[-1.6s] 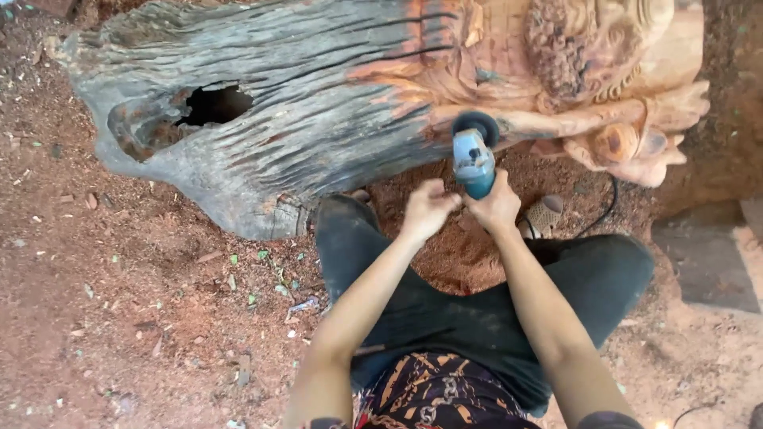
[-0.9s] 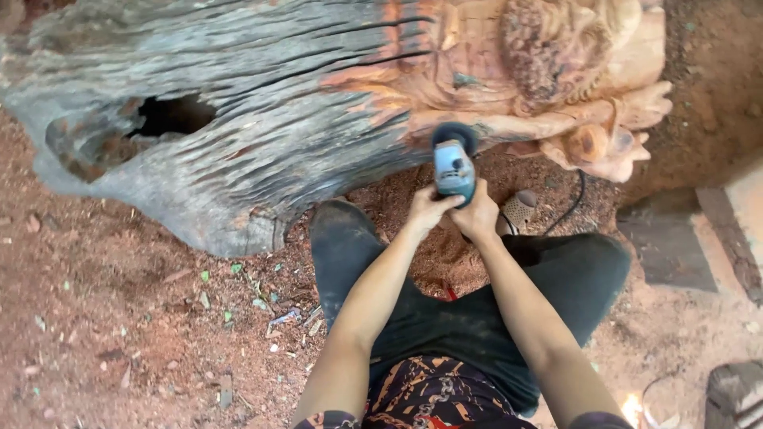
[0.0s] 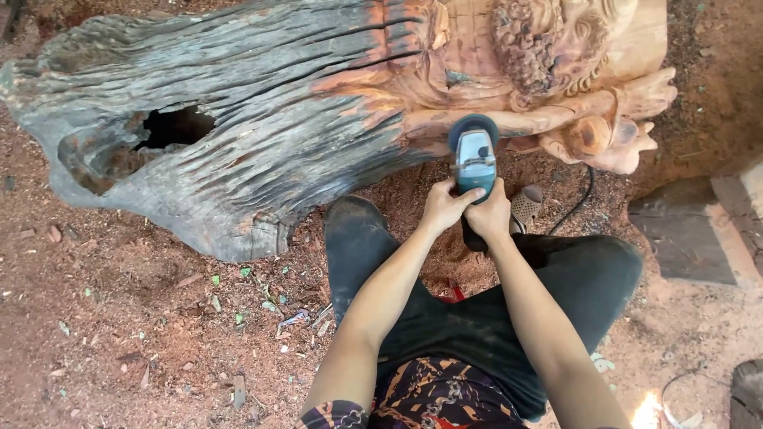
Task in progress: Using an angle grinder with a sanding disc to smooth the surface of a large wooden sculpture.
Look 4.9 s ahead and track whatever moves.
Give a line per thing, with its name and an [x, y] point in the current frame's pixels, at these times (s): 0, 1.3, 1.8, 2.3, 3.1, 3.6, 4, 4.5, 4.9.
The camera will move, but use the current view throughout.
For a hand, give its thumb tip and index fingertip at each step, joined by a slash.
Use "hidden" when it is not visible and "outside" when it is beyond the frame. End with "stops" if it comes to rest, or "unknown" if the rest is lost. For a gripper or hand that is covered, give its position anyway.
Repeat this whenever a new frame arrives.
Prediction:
teal angle grinder with sanding disc: [475, 176] [468, 152] [492, 166] [474, 177] [495, 187] [507, 181] [529, 184] [552, 172] [632, 181]
left hand: [483, 186]/[471, 180] [452, 168]/[458, 149] [470, 168]/[480, 160] [479, 178]/[473, 178] [502, 194]/[494, 186] [518, 190]/[505, 183] [541, 198]/[519, 191] [573, 178]/[547, 183] [670, 179]/[631, 179]
right hand: [467, 197]/[483, 186] [452, 161]/[466, 156] [471, 169]/[496, 172] [459, 190]/[482, 184] [478, 202]/[499, 196] [490, 199]/[511, 193] [511, 194]/[530, 195] [540, 188]/[551, 188] [602, 200]/[614, 202]

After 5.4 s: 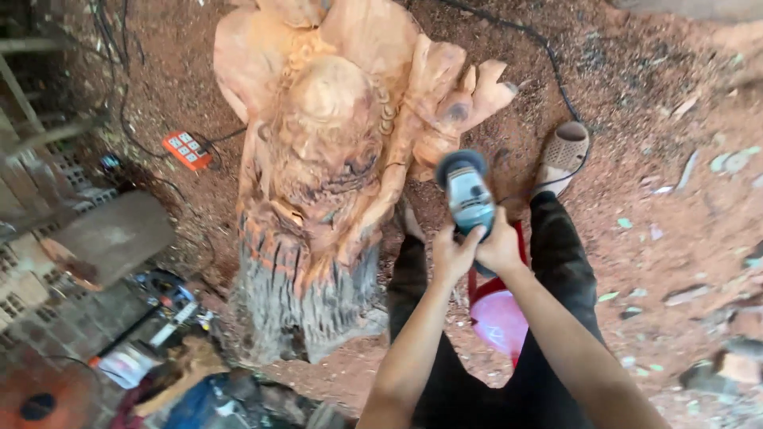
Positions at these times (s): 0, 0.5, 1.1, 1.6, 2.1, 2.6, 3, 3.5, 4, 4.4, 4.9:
teal angle grinder with sanding disc: [473, 213] [473, 210] [492, 211] [467, 201] [494, 171] [439, 175] [427, 168] [434, 166] [415, 162] [502, 193] [479, 183]
left hand: [487, 225]/[469, 220] [486, 226]/[463, 214] [503, 219]/[473, 204] [473, 209]/[465, 207] [498, 179]/[493, 183] [428, 179]/[427, 181] [430, 177]/[422, 180] [438, 171]/[429, 177] [417, 172]/[413, 172] [497, 195]/[482, 203] [473, 209]/[469, 191]
right hand: [473, 231]/[489, 213] [473, 224]/[479, 224] [485, 224]/[486, 217] [457, 219]/[479, 207] [492, 206]/[515, 177] [429, 189]/[446, 179] [408, 185]/[431, 182] [418, 184]/[441, 181] [409, 176]/[430, 177] [482, 192]/[495, 193] [463, 196]/[481, 186]

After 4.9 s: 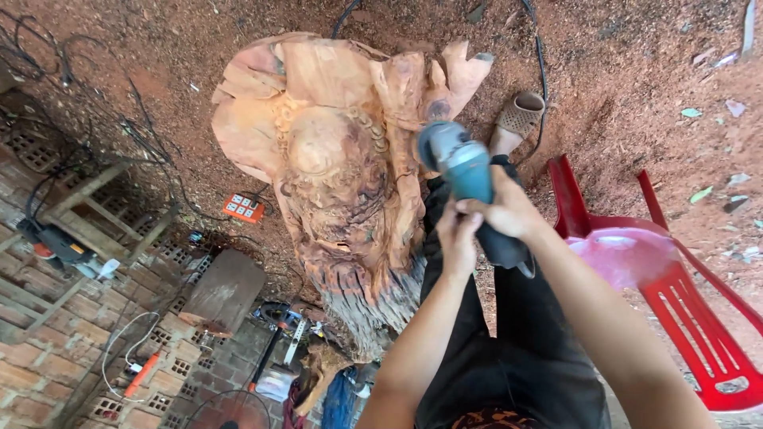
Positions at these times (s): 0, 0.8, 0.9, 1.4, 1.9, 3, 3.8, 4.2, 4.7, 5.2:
teal angle grinder with sanding disc: [472, 182] [519, 142] [512, 128] [532, 82] [535, 48] outside [500, 65] [500, 102] [535, 48] [535, 15]
left hand: [475, 211]/[467, 191] [524, 152]/[514, 142] [524, 139]/[507, 129] [525, 92]/[524, 100] [540, 98]/[542, 63] outside [527, 82]/[476, 84] [526, 154]/[485, 124] [577, 92]/[539, 60] [585, 51]/[530, 40]
right hand: [459, 205]/[478, 181] [509, 177]/[535, 156] [509, 158]/[532, 139] [523, 105]/[533, 76] [537, 50]/[531, 57] outside [518, 54]/[490, 74] [512, 107]/[498, 99] [520, 81]/[523, 48] [515, 51]/[528, 30]

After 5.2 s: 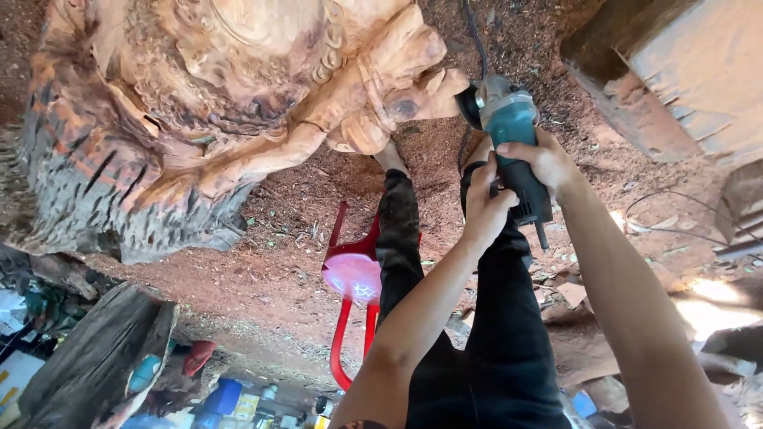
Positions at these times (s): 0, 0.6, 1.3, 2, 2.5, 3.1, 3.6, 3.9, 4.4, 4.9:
teal angle grinder with sanding disc: [515, 143] [496, 164] [471, 186] [456, 181] [466, 187] [539, 154] [513, 101] [519, 75] [521, 36] outside
left hand: [514, 195]/[492, 147] [492, 213]/[476, 169] [465, 236]/[467, 194] [471, 234]/[455, 197] [464, 221]/[454, 186] [537, 204]/[525, 164] [510, 152]/[487, 111] [525, 145]/[503, 91] [544, 107]/[508, 62] [547, 56]/[488, 3]
right hand: [490, 153]/[501, 143] [473, 177]/[483, 163] [480, 189]/[462, 181] [464, 192]/[446, 180] [467, 186]/[452, 175] [540, 157]/[519, 153] [493, 124]/[495, 92] [490, 94]/[492, 73] [468, 51]/[488, 33] [495, 13]/outside

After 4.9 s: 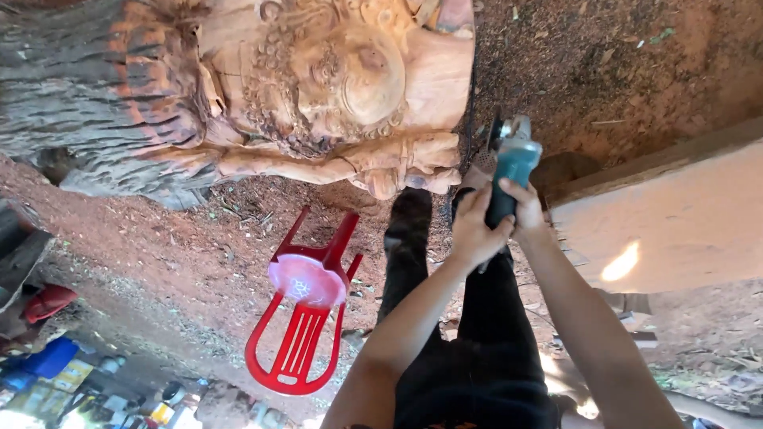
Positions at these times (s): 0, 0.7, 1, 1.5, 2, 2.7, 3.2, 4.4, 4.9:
teal angle grinder with sanding disc: [511, 174] [490, 128] [512, 77] [527, 35] [513, 35] [502, 32] [506, 7] outside outside
left hand: [512, 219]/[494, 179] [387, 77]/[360, 45] [373, 46]/[339, 14] [341, 27]/[334, 21] [339, 29]/[329, 21] [327, 16]/[317, 10] [330, 17]/[320, 9] [327, 7]/outside [324, 7]/outside
right hand: [494, 182]/[500, 173] [474, 126]/[478, 127] [487, 85]/[493, 81] [488, 52]/[507, 41] [482, 47]/[495, 41] [479, 46]/[487, 37] [482, 23]/[490, 12] outside outside

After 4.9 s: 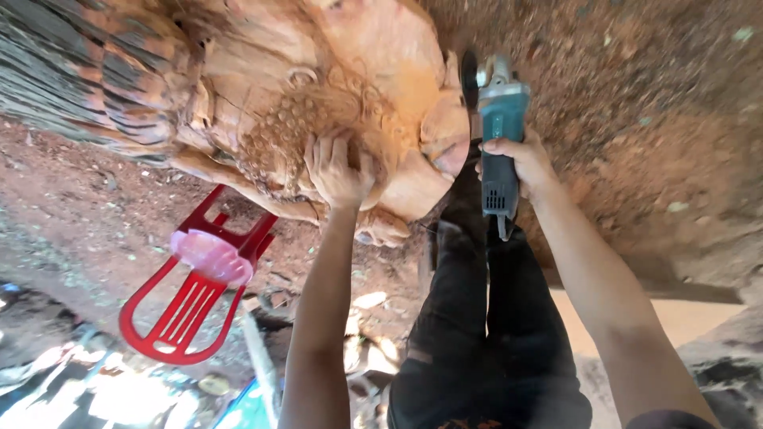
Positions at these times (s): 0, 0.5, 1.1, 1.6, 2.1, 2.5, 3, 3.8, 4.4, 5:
teal angle grinder with sanding disc: [501, 135] [491, 64] outside outside outside outside outside outside outside outside
left hand: [360, 147]/[355, 135] [354, 142]/[345, 130] [237, 109]/[216, 107] [217, 101]/[212, 111] [199, 98]/[215, 112] [204, 101]/[216, 115] [217, 102]/[220, 114] [221, 103]/[221, 115] [223, 103]/[219, 116] [194, 108]/[207, 118]
right hand: [478, 150]/[486, 131] [466, 86]/[476, 65] [413, 10]/outside outside outside outside outside outside outside outside

